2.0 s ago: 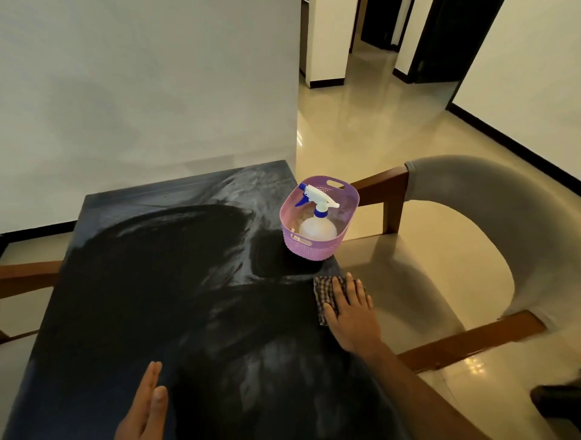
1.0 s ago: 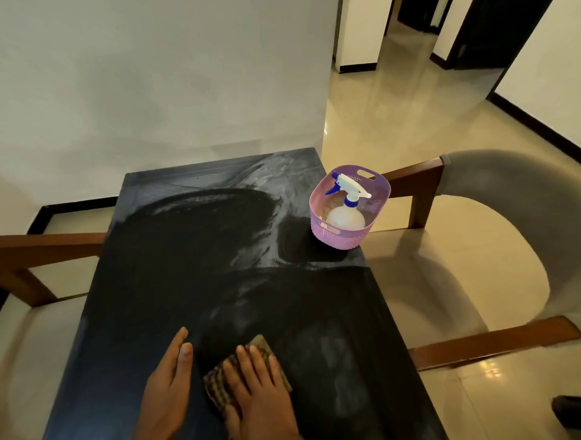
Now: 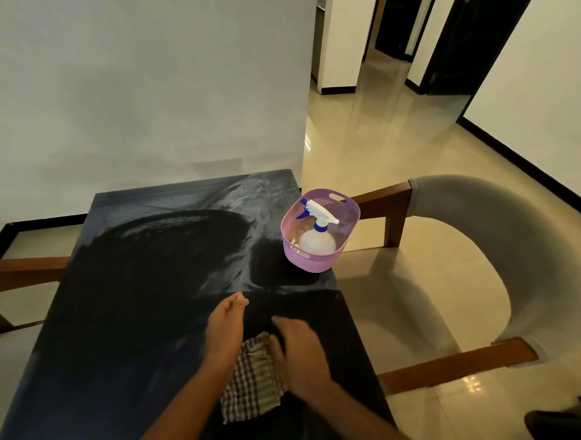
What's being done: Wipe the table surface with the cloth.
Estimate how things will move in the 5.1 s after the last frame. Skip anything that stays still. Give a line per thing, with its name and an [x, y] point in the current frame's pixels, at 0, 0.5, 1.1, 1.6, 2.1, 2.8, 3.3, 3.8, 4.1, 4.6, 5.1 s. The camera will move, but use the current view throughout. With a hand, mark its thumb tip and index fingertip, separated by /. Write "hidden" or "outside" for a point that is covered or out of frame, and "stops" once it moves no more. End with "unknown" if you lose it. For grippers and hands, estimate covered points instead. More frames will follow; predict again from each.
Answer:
checkered cloth: [252, 379] [252, 379] [252, 379] [252, 379] [252, 379] [252, 379] [252, 379] [275, 393] [301, 408] [321, 330] [294, 234]
pink plastic basket with spray bottle: [319, 232] [319, 232] [318, 230] [280, 228] [149, 291] [73, 369] stops
left hand: [244, 299]/[246, 294] [288, 244]/[287, 251] [297, 243]/[293, 247] [253, 247]/[251, 254] [92, 331]/[96, 343] outside outside outside outside outside [297, 364]/[307, 362]
right hand: [270, 333]/[270, 314] [369, 204]/[374, 210] [348, 214]/[352, 217] [320, 210]/[323, 215] [205, 260]/[210, 262] [129, 322]/[137, 322] [183, 355]/[195, 330] [253, 434]/[240, 392] outside/[285, 418] [324, 349]/[311, 320] [296, 237]/[289, 222]

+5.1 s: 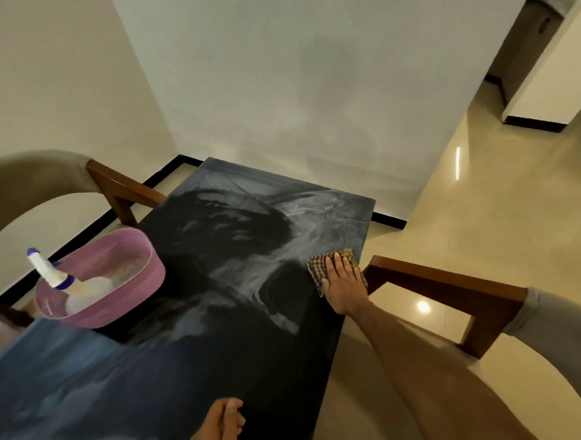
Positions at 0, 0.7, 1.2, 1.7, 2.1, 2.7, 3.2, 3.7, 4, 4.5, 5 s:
checkered cloth: [334, 270] [275, 361] [316, 237] [234, 284] [268, 241] [339, 213] [342, 259] [352, 223] [340, 260] [268, 208] [324, 204]
left hand: [233, 400]/[240, 407] [243, 327]/[252, 326] [221, 315]/[228, 309] [176, 290]/[183, 282] [180, 301]/[189, 294] [235, 281]/[240, 274] [283, 296]/[258, 271] [282, 285]/[262, 254] [276, 278]/[256, 243] [271, 272]/[252, 239] [269, 271]/[251, 238]
right hand: [324, 276]/[330, 256] [279, 397]/[265, 381] [301, 238]/[306, 222] [228, 297]/[223, 278] [247, 250]/[255, 230] [330, 213]/[332, 200] [324, 261]/[330, 242] [336, 224]/[341, 210] [324, 264]/[325, 245] [258, 216]/[258, 202] [309, 206]/[313, 194]

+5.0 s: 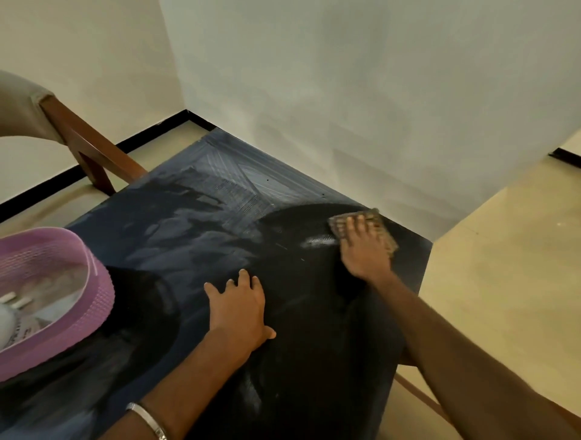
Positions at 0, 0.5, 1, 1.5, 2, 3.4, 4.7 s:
checkered cloth: [361, 232] [404, 241] [283, 168] [278, 195] [199, 206] [154, 254] hidden
left hand: [272, 331]/[255, 269] [275, 332]/[256, 270] [270, 327]/[257, 270] [271, 329]/[256, 271] [273, 328]/[258, 270] [245, 334]/[237, 306] unknown
right hand: [344, 237]/[352, 218] [386, 242]/[392, 224] [266, 172]/[271, 156] [269, 209]/[267, 189] [189, 227]/[182, 206] [142, 287]/[130, 260] unknown

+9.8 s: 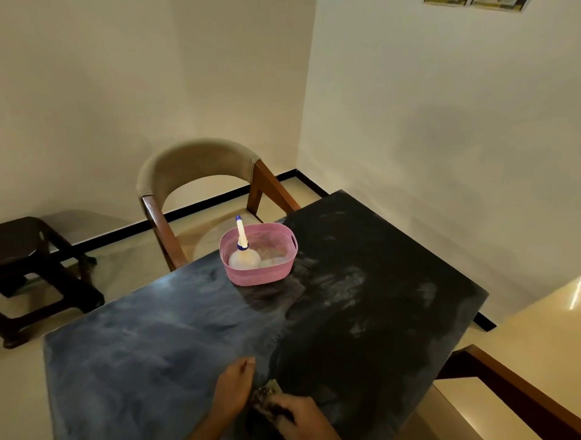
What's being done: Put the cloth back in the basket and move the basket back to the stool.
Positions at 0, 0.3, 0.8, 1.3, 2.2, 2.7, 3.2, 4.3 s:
checkered cloth: [269, 400] [277, 384] [295, 328] [291, 253] [277, 249] [277, 254] [278, 256] [273, 254]
left hand: [250, 364]/[253, 366] [252, 338]/[280, 359] [282, 330]/[279, 318] [277, 247]/[270, 238] [268, 243]/[263, 235] unknown
right hand: [273, 412]/[256, 393] [296, 376]/[282, 360] [312, 316]/[307, 313] [308, 246]/[306, 251] [277, 240]/[275, 243] [273, 245]/[270, 247] [275, 246]/[272, 246] [289, 248]/[294, 248]

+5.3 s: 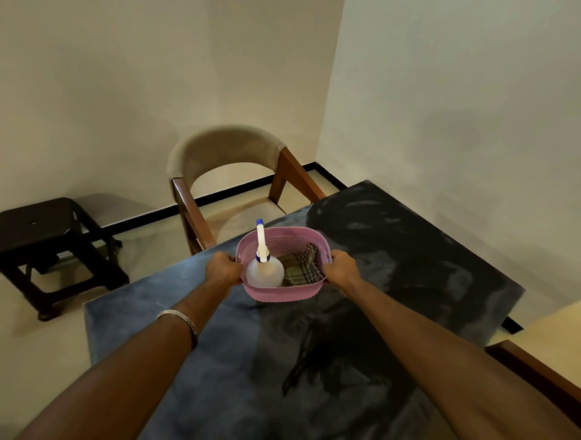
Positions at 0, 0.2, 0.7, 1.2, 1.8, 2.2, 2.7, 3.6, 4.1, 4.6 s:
checkered cloth: [300, 268] [300, 287] [276, 367] [180, 396] [17, 339] outside outside [2, 188] [23, 201] [24, 201]
pink plastic basket with spray bottle: [283, 264] [281, 285] [247, 371] [136, 406] outside outside outside outside [10, 204] [11, 204]
left hand: [243, 265]/[243, 267] [234, 286]/[235, 287] [180, 370]/[177, 373] [55, 420]/[58, 414] outside outside outside outside outside outside
right hand: [323, 261]/[321, 264] [325, 284]/[323, 284] [306, 369]/[307, 358] [215, 387]/[211, 384] [52, 315]/[59, 313] outside outside [24, 184]/[25, 185] [41, 198]/[43, 198] [38, 195]/[43, 197]

